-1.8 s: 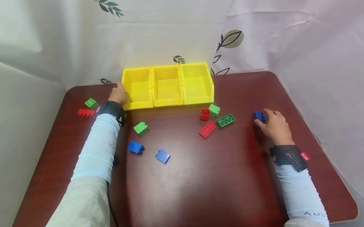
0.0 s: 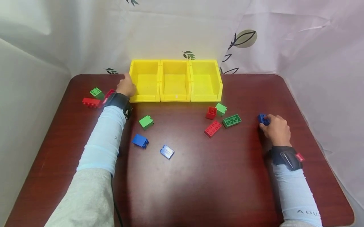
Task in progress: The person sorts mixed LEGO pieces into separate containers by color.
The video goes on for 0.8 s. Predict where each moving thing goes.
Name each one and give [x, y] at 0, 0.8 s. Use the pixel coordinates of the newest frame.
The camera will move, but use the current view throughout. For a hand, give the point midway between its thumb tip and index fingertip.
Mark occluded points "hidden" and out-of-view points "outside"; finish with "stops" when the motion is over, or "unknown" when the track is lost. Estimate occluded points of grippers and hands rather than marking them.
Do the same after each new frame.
long blue brick: [263, 119] [230, 84]
right hand: [267, 120] [233, 83]

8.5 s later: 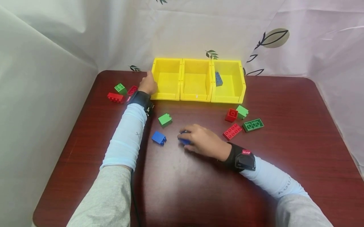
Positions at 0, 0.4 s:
small blue brick: [184, 139] [206, 92]
right hand: [182, 144] [203, 93]

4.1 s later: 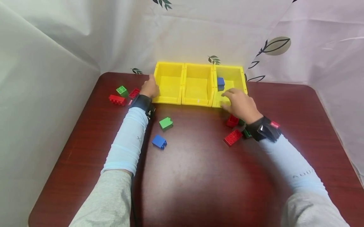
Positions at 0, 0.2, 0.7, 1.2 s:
right hand: [224, 101] [226, 114] [229, 123] [232, 124]

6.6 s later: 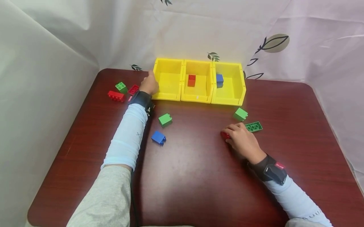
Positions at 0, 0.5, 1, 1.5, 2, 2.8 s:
long red brick: [226, 135] [227, 135] [225, 134] [212, 101] [190, 80] [190, 80]
right hand: [227, 136] [227, 136] [225, 135] [211, 105] [192, 83] [191, 78]

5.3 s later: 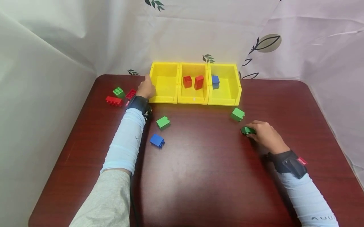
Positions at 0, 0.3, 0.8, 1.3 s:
long dark green brick: [248, 131] [248, 130] [237, 125] [191, 83]
right hand: [249, 132] [249, 132] [239, 126] [191, 88]

